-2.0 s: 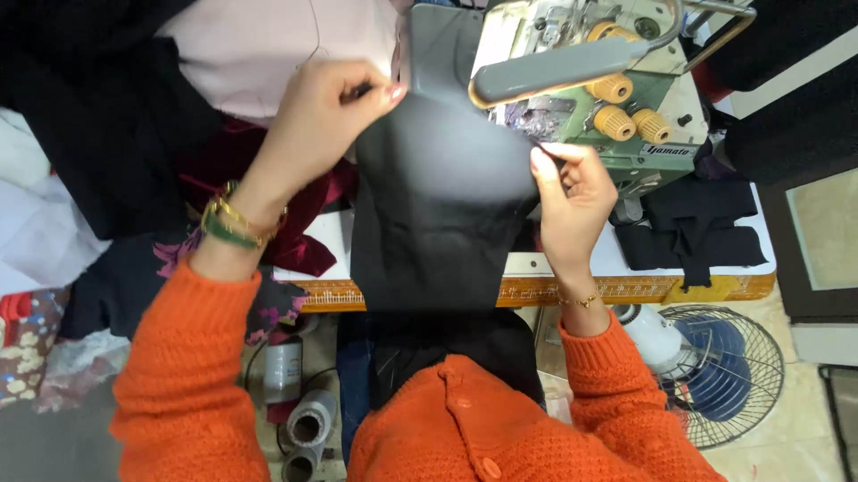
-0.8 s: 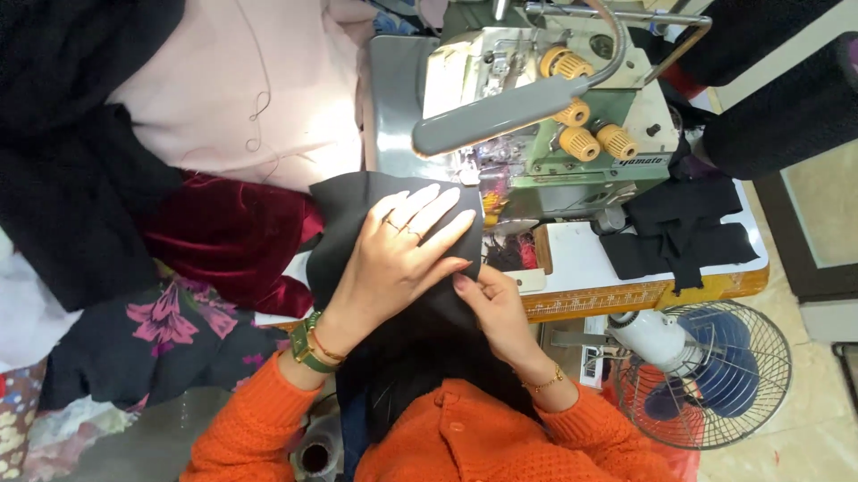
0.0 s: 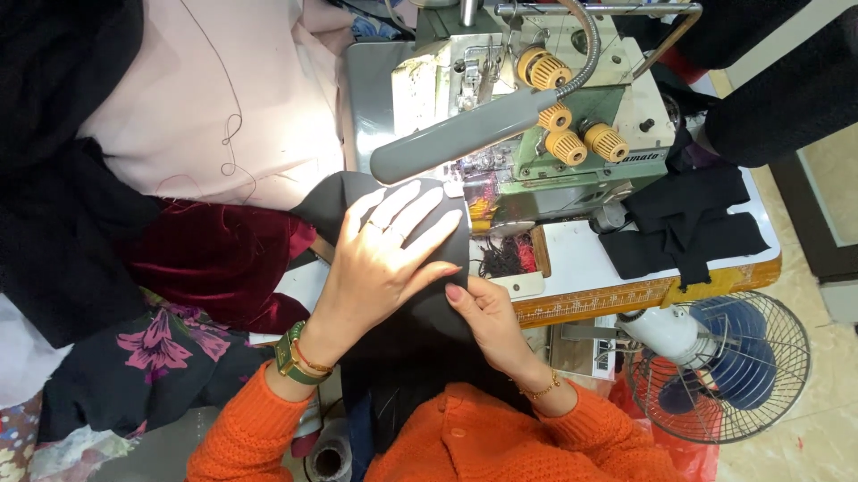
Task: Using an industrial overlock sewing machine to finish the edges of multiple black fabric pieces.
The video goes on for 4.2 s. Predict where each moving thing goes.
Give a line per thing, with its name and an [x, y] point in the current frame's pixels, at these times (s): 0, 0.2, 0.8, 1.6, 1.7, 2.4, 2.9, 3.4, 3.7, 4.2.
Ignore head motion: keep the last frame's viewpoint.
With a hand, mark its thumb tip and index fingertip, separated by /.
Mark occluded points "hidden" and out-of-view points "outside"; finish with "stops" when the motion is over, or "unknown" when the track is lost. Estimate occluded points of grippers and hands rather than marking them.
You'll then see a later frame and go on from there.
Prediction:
smaller black fabric piece: [409, 288] [417, 296] [385, 219] [364, 175] [360, 175] [353, 149] [348, 121] [340, 141] [333, 142] [326, 170]
left hand: [462, 263]/[457, 217] [463, 268]/[461, 221] [465, 274]/[462, 227] [463, 271]/[456, 225] [462, 273]/[456, 227] [460, 281]/[450, 225] [452, 240]/[431, 176] [457, 249]/[416, 188] [452, 242]/[413, 180] [456, 274]/[415, 187]
right hand: [454, 286]/[440, 289] [456, 287]/[441, 289] [455, 287]/[435, 302] [454, 268]/[436, 282] [456, 264]/[438, 279] [440, 246]/[414, 259] [442, 251]/[406, 262] [459, 254]/[433, 248] [444, 271]/[444, 263] [422, 284]/[422, 256]

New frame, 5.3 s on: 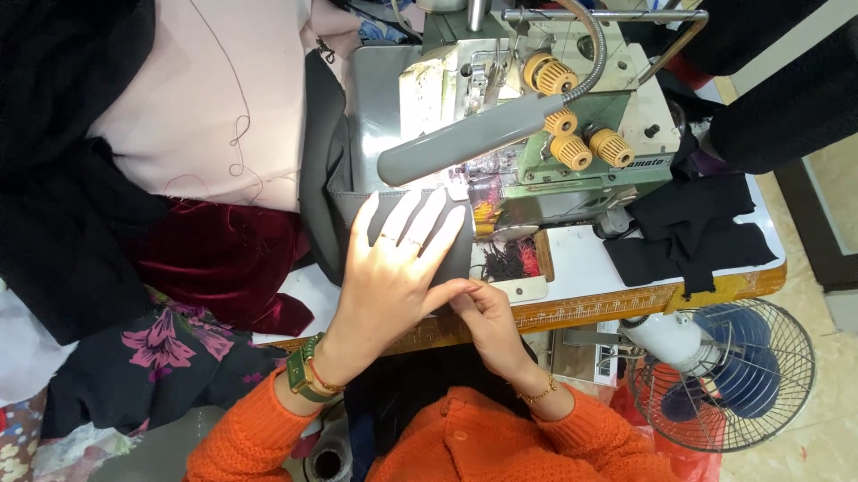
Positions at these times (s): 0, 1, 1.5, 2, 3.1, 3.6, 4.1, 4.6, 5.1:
smaller black fabric piece: [351, 214] [343, 182] [337, 161] [359, 202] [404, 272] [397, 228] [383, 198] [365, 170] [361, 147]
left hand: [474, 277]/[456, 212] [462, 276]/[447, 226] [437, 236]/[416, 210] [462, 254]/[419, 203] [478, 261]/[463, 207] [487, 284]/[474, 229] [485, 280]/[467, 230] [451, 243]/[436, 204] [412, 215]/[404, 184]
right hand: [454, 288]/[439, 298] [455, 253]/[434, 259] [438, 265]/[414, 270] [416, 279]/[406, 264] [475, 290]/[458, 295] [470, 292]/[450, 302] [435, 281]/[417, 276] [401, 282]/[382, 282] [422, 271]/[410, 256]

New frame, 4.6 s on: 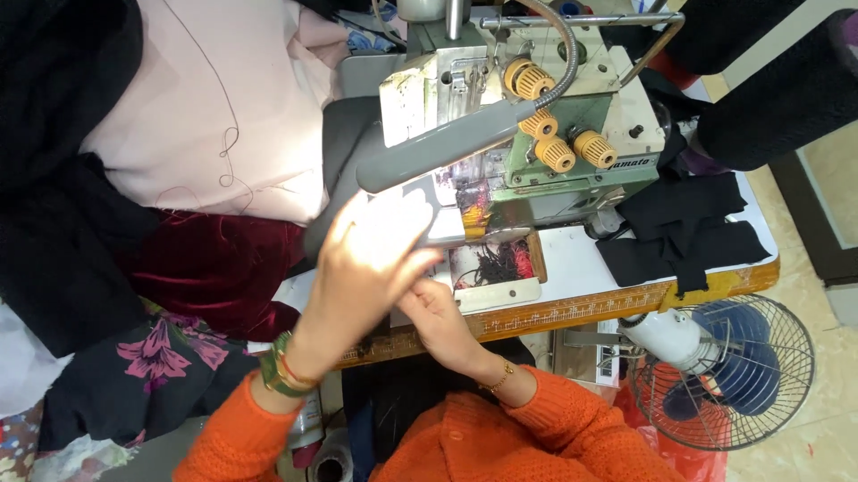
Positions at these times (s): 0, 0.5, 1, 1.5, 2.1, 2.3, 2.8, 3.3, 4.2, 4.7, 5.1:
smaller black fabric piece: [355, 181] [352, 158] [357, 175] [380, 202] [383, 209] [376, 202] [358, 187] [356, 177] [348, 159] [345, 161] [370, 225]
left hand: [441, 251]/[426, 213] [403, 224]/[394, 194] [438, 262]/[411, 198] [461, 295]/[451, 224] [462, 281]/[457, 205] [465, 296]/[457, 226] [461, 299]/[446, 235] [461, 300]/[445, 235] [437, 251]/[420, 209] [436, 247]/[397, 192] [380, 200]/[357, 167]
right hand: [396, 290]/[376, 290] [414, 279]/[402, 264] [425, 283]/[414, 268] [455, 302]/[446, 321] [449, 301]/[431, 302] [455, 299]/[440, 310] [448, 282]/[458, 309] [452, 256]/[438, 271] [429, 269]/[417, 274] [429, 281]/[419, 283] [414, 328]/[411, 309]

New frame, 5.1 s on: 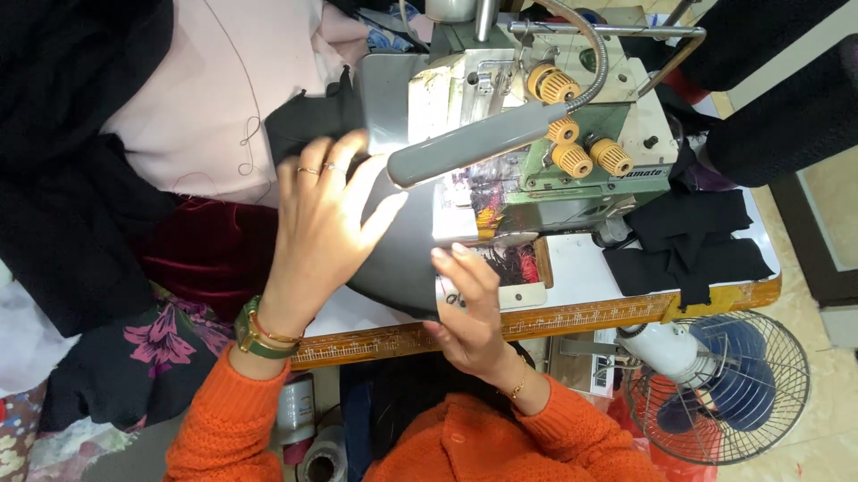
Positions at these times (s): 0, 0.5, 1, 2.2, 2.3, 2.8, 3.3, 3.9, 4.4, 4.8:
smaller black fabric piece: [382, 221] [354, 272] [522, 321] [661, 247] stops
larger black fabric piece with chalk marks: hidden hidden hidden [478, 364] [478, 364] [455, 367] [502, 360] [430, 371] [411, 380] [421, 384]
left hand: [401, 196]/[380, 161] [394, 328]/[379, 311] [505, 371]/[498, 354] [440, 382]/[436, 356] [438, 383]/[432, 365] [410, 359]/[401, 348] [416, 358]/[412, 344] [384, 366]/[383, 342] [406, 353]/[393, 344] [426, 364]/[427, 363]
right hand: [428, 325]/[424, 306] [446, 275]/[424, 266] [539, 224]/[521, 245] [622, 317]/[589, 306] [554, 352]/[532, 334] [517, 368]/[515, 356] [621, 346]/[603, 340] [468, 358]/[468, 335] [416, 354]/[421, 346] [439, 358]/[433, 372]

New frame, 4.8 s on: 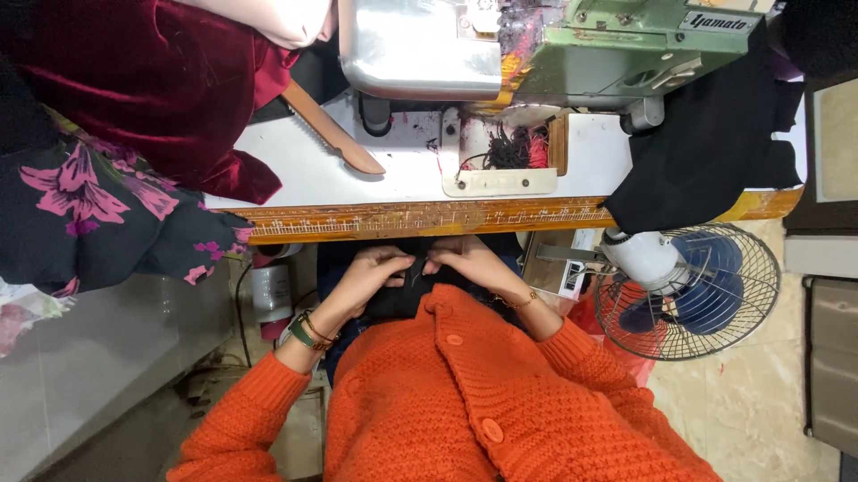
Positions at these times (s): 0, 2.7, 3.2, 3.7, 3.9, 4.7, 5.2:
larger black fabric piece with chalk marks: [409, 278] [687, 256] [647, 267] [428, 322] [396, 287] [375, 163] [357, 165]
left hand: [414, 259]/[415, 259] [464, 253]/[466, 236] [332, 234]/[354, 216] [392, 191]/[401, 169] [444, 231]/[470, 187] outside [487, 155]/[479, 73]

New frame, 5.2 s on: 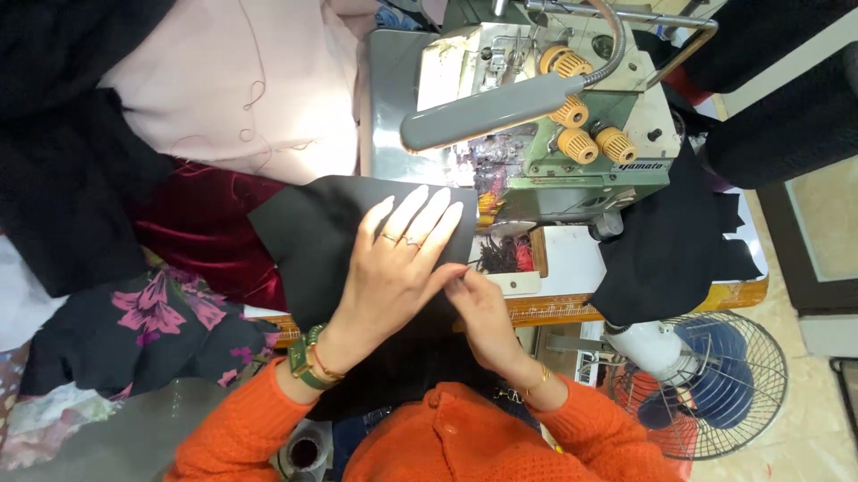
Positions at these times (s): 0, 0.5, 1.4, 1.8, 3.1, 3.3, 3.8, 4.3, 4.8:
larger black fabric piece with chalk marks: [369, 274] [371, 276] [375, 248] [379, 235] [399, 232] [403, 233] [377, 238] [372, 235] [389, 244]
left hand: [469, 266]/[458, 210] [474, 259]/[467, 207] [478, 262]/[459, 218] [481, 265]/[471, 218] [373, 284]/[347, 263] [322, 278]/[316, 264] [374, 206]/[365, 172] [416, 97]/[405, 77] [432, 148]/[411, 119]
right hand: [458, 279]/[446, 273] [463, 297]/[448, 289] [450, 296]/[462, 323] [464, 282]/[442, 300] [447, 275]/[439, 270] [468, 279]/[462, 262] [434, 296]/[425, 269] [436, 292]/[430, 264] [446, 304]/[449, 276]

